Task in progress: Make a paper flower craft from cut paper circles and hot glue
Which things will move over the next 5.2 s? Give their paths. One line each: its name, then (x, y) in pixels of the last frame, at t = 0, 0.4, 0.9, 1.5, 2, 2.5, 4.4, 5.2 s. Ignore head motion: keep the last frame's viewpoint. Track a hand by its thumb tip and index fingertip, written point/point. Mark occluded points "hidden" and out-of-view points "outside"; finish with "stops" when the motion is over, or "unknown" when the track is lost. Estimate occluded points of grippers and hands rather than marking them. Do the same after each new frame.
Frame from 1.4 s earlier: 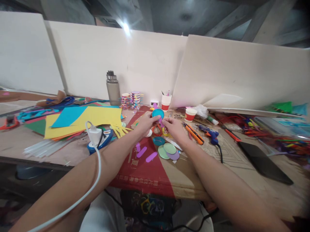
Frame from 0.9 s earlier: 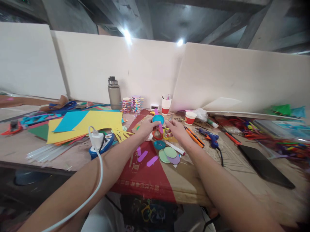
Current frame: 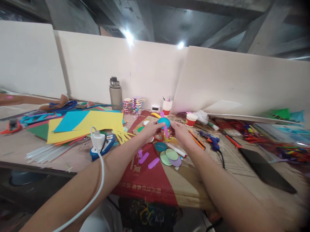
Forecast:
teal paper circle with purple petals: (164, 122) (164, 123) (165, 123) (161, 119) (158, 118) (156, 116) hidden (143, 107)
left hand: (168, 124)/(165, 126) (167, 121)/(164, 126) (162, 119)/(164, 124) (158, 118)/(159, 120) (157, 118)/(156, 119) (156, 118)/(154, 118) unknown

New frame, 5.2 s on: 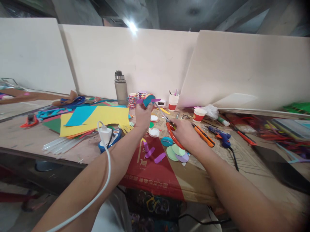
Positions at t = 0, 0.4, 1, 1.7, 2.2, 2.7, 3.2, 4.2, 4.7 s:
teal paper circle with purple petals: (149, 101) (150, 101) (148, 100) (153, 105) (161, 109) (164, 111) stops
scissors with red and yellow handles: (170, 127) (171, 127) (171, 127) (175, 129) (177, 132) stops
left hand: (151, 102)/(148, 103) (152, 102)/(148, 105) (151, 102)/(148, 103) (158, 106)/(155, 107) (169, 109)/(164, 111) (171, 113)/(166, 113) (172, 113)/(167, 114) stops
right hand: (171, 127)/(169, 125) (172, 128)/(169, 126) (172, 127)/(169, 125) (176, 130)/(178, 128) (169, 116)/(171, 117) (171, 115)/(171, 116) (171, 116)/(171, 116) (171, 117)/(171, 121) (170, 119)/(172, 125)

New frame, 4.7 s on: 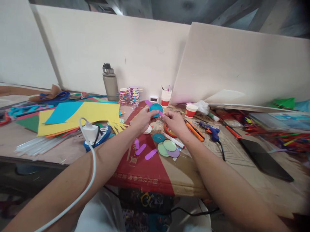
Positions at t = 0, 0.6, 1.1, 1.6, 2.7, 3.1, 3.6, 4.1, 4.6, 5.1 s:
teal paper circle with purple petals: (155, 110) (159, 107) (162, 116) (161, 117) (166, 125) stops
blue hot glue gun: (212, 130) (212, 130) (212, 130) (212, 130) (212, 130) (216, 127) (221, 123) (187, 97) (178, 109) (177, 110)
left hand: (163, 112)/(157, 109) (155, 100)/(159, 108) (161, 109)/(166, 115) (160, 108)/(168, 113) (156, 108)/(160, 110) (156, 106)/(160, 110) (153, 106)/(159, 110) (153, 108)/(157, 111) (151, 104)/(156, 108) (154, 106)/(159, 110)
right hand: (161, 115)/(163, 121) (160, 115)/(163, 118) (166, 111)/(167, 108) (164, 116)/(165, 113) (181, 113)/(181, 112) unknown

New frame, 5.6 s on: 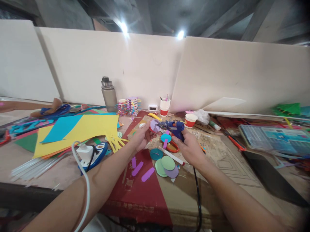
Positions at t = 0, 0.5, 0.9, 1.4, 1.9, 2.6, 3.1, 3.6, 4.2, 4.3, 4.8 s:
blue hot glue gun: (174, 126) (176, 126) (173, 129) (176, 127) (175, 128) (173, 130) (178, 126) (175, 128) (178, 125) (181, 126) (219, 132)
right hand: (173, 136)/(170, 129) (173, 135)/(172, 128) (171, 138)/(169, 130) (174, 136)/(173, 128) (173, 138)/(170, 128) (171, 140)/(168, 131) (176, 136)/(173, 128) (174, 138)/(170, 130) (176, 134)/(178, 135) (178, 134)/(181, 136) (212, 135)/(217, 138)

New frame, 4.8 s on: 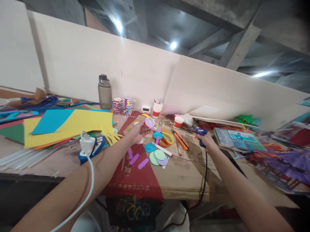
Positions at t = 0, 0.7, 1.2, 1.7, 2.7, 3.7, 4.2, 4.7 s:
teal paper circle with purple petals: (158, 135) (158, 135) (157, 135) (160, 125) (158, 125) (157, 129) stops
blue hot glue gun: (200, 131) (199, 140) stops
left hand: (145, 116)/(151, 121) (143, 116)/(148, 121) (145, 116)/(150, 121) (147, 120)/(151, 121) (157, 126)/(157, 127) (160, 130)/(159, 127) (158, 130)/(157, 128) (158, 132)/(156, 130)
right hand: (194, 134)/(198, 136) (160, 133)/(164, 135) (153, 137)/(162, 132) (157, 129)/(164, 121) (155, 131)/(160, 118) (160, 126)/(160, 128) (159, 128)/(158, 129) (158, 133)/(158, 131)

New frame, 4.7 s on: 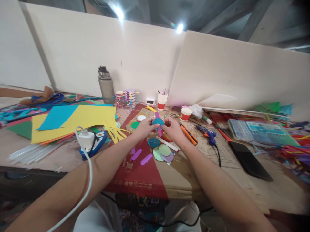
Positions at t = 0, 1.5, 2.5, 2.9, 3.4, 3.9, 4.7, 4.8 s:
teal paper circle with purple petals: (158, 123) (158, 123) (159, 123) (156, 119) (138, 108) (141, 110) (148, 112) (149, 112)
white bottle cap: (143, 135) (143, 135) (143, 135) (143, 135) (143, 135) (141, 135) (149, 135) (149, 135)
left hand: (162, 125)/(160, 123) (161, 124)/(158, 123) (159, 121)/(159, 122) (158, 120)/(155, 120) (138, 108)/(137, 107) (145, 109)/(143, 108) (146, 109)/(148, 111) (146, 109)/(147, 111)
right hand: (162, 126)/(161, 124) (160, 124)/(161, 125) (162, 124)/(162, 126) (164, 120)/(163, 120) (152, 130)/(153, 125) (139, 138)/(143, 131) (205, 136)/(209, 132) (205, 137)/(206, 133)

